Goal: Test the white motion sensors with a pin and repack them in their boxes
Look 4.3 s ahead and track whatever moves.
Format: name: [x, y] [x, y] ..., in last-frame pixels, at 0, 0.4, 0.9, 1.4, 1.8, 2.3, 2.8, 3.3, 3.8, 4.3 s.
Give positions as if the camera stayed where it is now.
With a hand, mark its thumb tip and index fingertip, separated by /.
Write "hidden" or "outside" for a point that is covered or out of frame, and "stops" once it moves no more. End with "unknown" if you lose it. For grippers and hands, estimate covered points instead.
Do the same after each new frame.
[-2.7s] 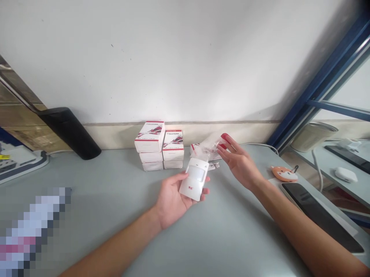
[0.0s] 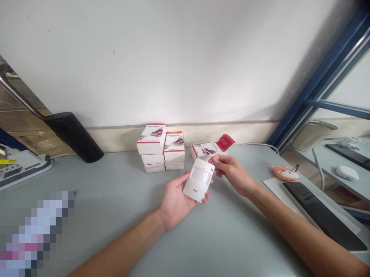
white motion sensor: [199, 180] [206, 187] [199, 184] [192, 182] [193, 185] [192, 184] [190, 180] [191, 179] [188, 176] [184, 174]
clear plastic bag: hidden hidden hidden hidden hidden hidden hidden hidden [210, 151] [217, 145]
left hand: [192, 171]/[207, 171] [199, 176]/[208, 181] [193, 173]/[206, 178] [187, 171]/[201, 178] [188, 175]/[197, 178] [187, 176]/[195, 175] [183, 172]/[191, 173] [184, 171]/[192, 168] [182, 170]/[191, 168] [179, 168]/[190, 167]
right hand: [210, 160]/[211, 168] [245, 137]/[247, 141] [249, 132]/[252, 139] [260, 131]/[265, 138] [262, 131]/[260, 134] [244, 140]/[242, 144] [217, 158]/[213, 161] [210, 165]/[203, 163] [220, 145]/[218, 134] [240, 139]/[243, 141]

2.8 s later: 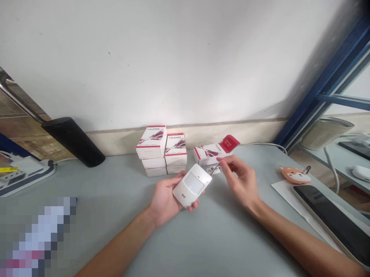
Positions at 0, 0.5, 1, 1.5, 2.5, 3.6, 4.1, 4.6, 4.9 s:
white motion sensor: [193, 185] [194, 185] [191, 181] [187, 178] [191, 179] [191, 177] [192, 178] [197, 173] [198, 174]
clear plastic bag: hidden hidden [214, 154] [220, 147] [216, 151] [198, 150] [197, 148] [193, 154] [200, 161]
left hand: [186, 177]/[193, 177] [186, 177]/[195, 172] [185, 175]/[194, 172] [181, 173]/[193, 171] [183, 171]/[195, 168] [188, 173]/[188, 165] [189, 170]/[192, 166] [194, 177]/[193, 161] [197, 181]/[196, 169]
right hand: [221, 162]/[217, 165] [214, 170]/[206, 168] [224, 147]/[221, 136] [245, 140]/[249, 143] [234, 155]/[235, 153] [206, 177]/[194, 167] [202, 168]/[200, 160] [204, 175]/[199, 165] [205, 186]/[201, 172]

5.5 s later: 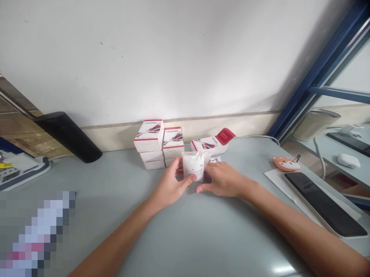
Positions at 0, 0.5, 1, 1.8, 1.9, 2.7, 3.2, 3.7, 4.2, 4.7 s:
white motion sensor: [194, 167] [190, 164] [192, 160] [196, 160] [198, 160] [200, 158] [186, 163] [191, 173] [256, 120] [249, 121]
clear plastic bag: [195, 164] [191, 162] [193, 159] [197, 157] [198, 158] [197, 157] [186, 163] [191, 173] [258, 120] [250, 121]
white and red sensor box: [209, 146] [209, 146] [209, 146] [209, 146] [209, 146] [209, 146] [209, 146] [209, 146] [216, 144] [202, 150]
left hand: [198, 174]/[192, 159] [192, 164]/[189, 155] [188, 160]/[188, 149] [195, 170]/[186, 153] [196, 172]/[188, 155] [183, 167]/[189, 158] [172, 152]/[182, 166] [175, 152]/[189, 166] [224, 147]/[221, 138] [208, 141]/[204, 135]
right hand: [195, 189]/[198, 178] [201, 184]/[208, 179] [214, 147]/[211, 144] [216, 149]/[222, 152] [217, 148]/[223, 151] [209, 152]/[211, 153] [205, 167]/[203, 170] [195, 186]/[181, 162] [243, 127]/[265, 110] [233, 135]/[257, 105]

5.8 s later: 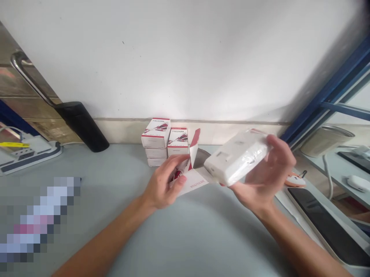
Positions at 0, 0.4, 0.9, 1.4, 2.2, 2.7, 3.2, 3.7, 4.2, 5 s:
white motion sensor: [237, 156] [237, 153] [237, 153] [219, 156] hidden hidden hidden hidden hidden hidden
clear plastic bag: [238, 156] [238, 152] [240, 152] [220, 154] hidden hidden hidden hidden hidden hidden
white mounting bracket: [216, 165] [216, 165] [216, 165] [216, 165] [216, 165] [211, 166] [216, 151] [173, 164] [177, 165] [187, 171]
left hand: [184, 176]/[190, 158] [184, 181]/[191, 158] [187, 182]/[193, 160] [186, 179]/[194, 164] [177, 159]/[186, 154] [177, 166]/[169, 148] [163, 159]/[162, 161] [163, 162]/[168, 153] [165, 161]/[169, 159] [176, 168]/[176, 165]
right hand: [223, 181]/[271, 137] [217, 172]/[259, 148] [218, 161]/[237, 160] [217, 174]/[226, 151] [225, 156]/[219, 151] [217, 166]/[212, 159] [218, 155]/[217, 150] [183, 162]/[178, 163] [217, 156]/[213, 152] [218, 165]/[211, 163]

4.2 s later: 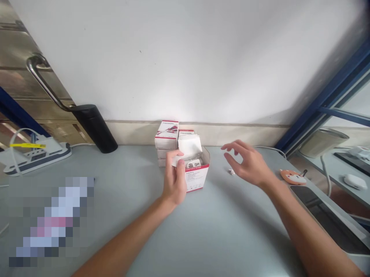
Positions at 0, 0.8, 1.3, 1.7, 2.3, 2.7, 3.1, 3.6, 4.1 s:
white and red sensor box: [194, 172] [203, 171] [200, 172] stops
white mounting bracket: [194, 163] [204, 168] [204, 168] [203, 166] [202, 166] [201, 164] hidden hidden hidden
small white mounting piece: [231, 172] [230, 162] [211, 162] [212, 160] hidden hidden hidden hidden hidden
left hand: [181, 160]/[183, 158] [192, 166]/[191, 164] [195, 168]/[192, 164] [193, 166]/[192, 164] [189, 163]/[190, 159] [184, 151]/[191, 135] [196, 160]/[184, 135] [201, 167]/[200, 152] [195, 161]/[197, 160]
right hand: [226, 155]/[222, 152] [225, 165]/[219, 163] [217, 169]/[207, 166] [218, 165]/[210, 161] [216, 165]/[220, 153] [211, 164]/[206, 161] [209, 166]/[213, 139] [211, 161]/[207, 157] [203, 173]/[201, 157]

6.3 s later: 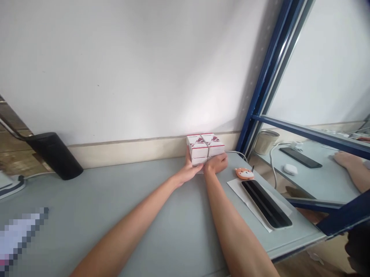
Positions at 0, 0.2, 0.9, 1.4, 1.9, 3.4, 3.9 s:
right hand: [222, 151]/[219, 152] [227, 154]/[219, 150] [228, 154]/[221, 151] [222, 150]/[224, 152] [229, 155]/[221, 154] [224, 152]/[226, 153] [222, 152]/[225, 153]

